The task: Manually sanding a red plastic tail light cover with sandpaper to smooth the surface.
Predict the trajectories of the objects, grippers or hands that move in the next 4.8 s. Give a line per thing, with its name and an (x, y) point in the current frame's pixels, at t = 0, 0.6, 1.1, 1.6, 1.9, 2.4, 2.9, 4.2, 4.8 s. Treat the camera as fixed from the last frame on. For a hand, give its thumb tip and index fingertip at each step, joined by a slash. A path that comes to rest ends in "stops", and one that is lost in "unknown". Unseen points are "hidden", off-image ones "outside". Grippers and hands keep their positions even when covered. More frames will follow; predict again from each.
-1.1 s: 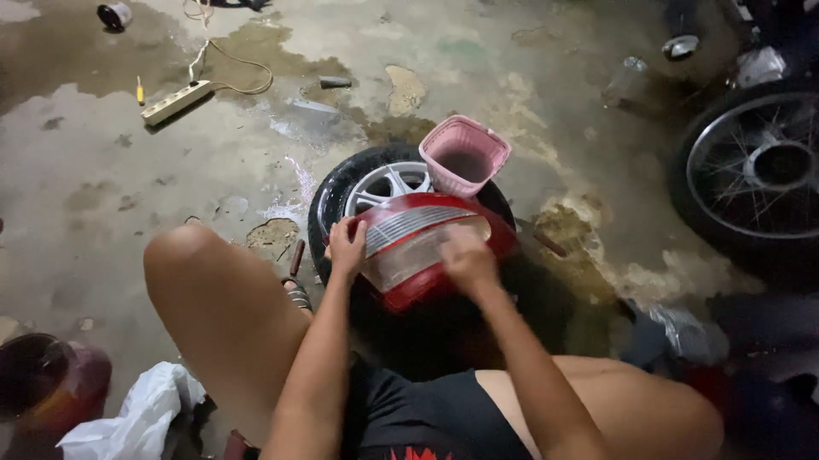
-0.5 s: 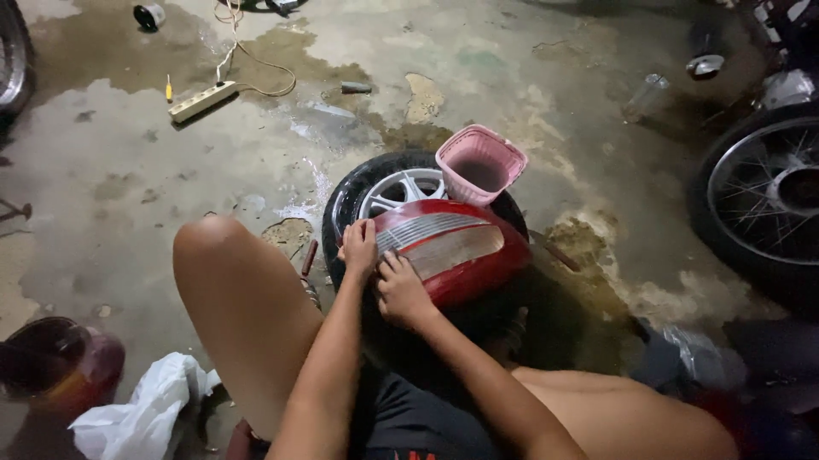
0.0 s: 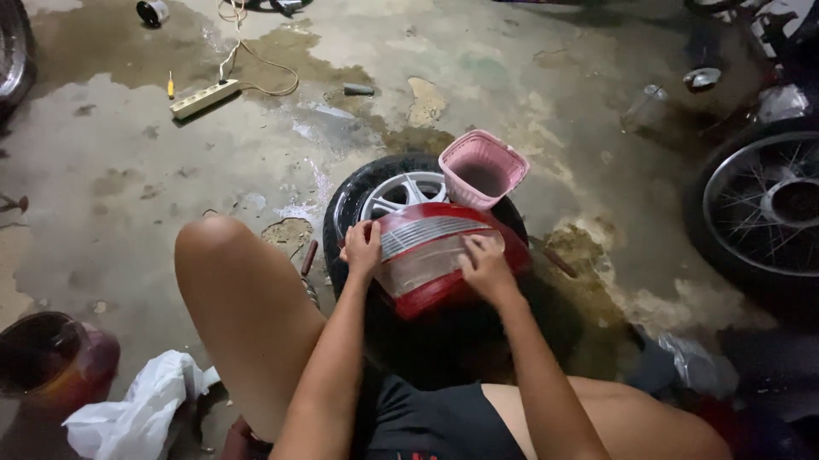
small piece of sandpaper: (471, 247) (481, 235) (421, 253) (396, 262) (466, 238) (401, 266) (421, 255) (475, 227) (397, 250)
red plastic tail light cover: (443, 256) (443, 253) (446, 249) (447, 249) (446, 249) (447, 245) (448, 252) (443, 237) (446, 237)
left hand: (376, 221)/(373, 220) (375, 217)/(376, 219) (364, 218)/(371, 215) (367, 214)/(377, 217) (390, 219)/(381, 214) (396, 227)/(378, 215) (392, 219)/(381, 217) (366, 201)/(378, 204) (361, 203)/(378, 206)
right hand: (457, 258)/(459, 242) (467, 247)/(468, 233) (416, 270)/(410, 254) (397, 291)/(389, 265) (452, 250)/(455, 233) (394, 289)/(393, 268) (410, 276)/(412, 256) (461, 236)/(464, 223) (386, 274)/(386, 253)

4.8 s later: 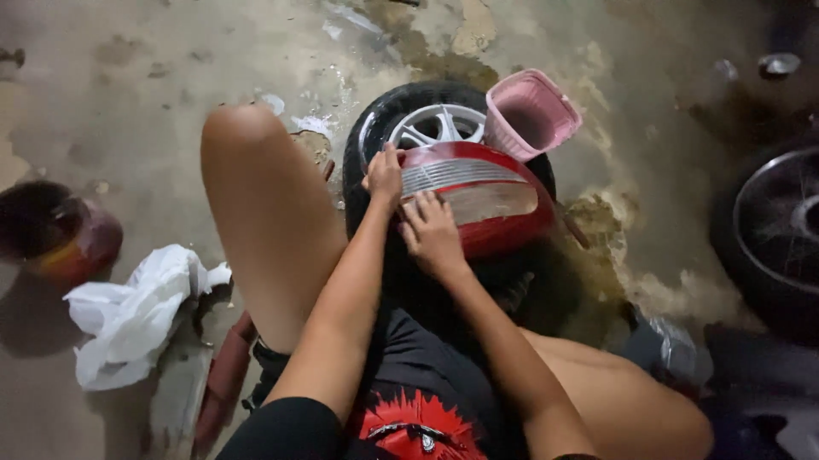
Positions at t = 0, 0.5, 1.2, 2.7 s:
small piece of sandpaper: (420, 202) (500, 198) (537, 208) (532, 195)
left hand: (388, 144)/(403, 151) (425, 174)/(404, 155) stops
right hand: (404, 225)/(408, 203) (475, 211)/(490, 189) (519, 202)/(534, 194) (519, 197)/(528, 185)

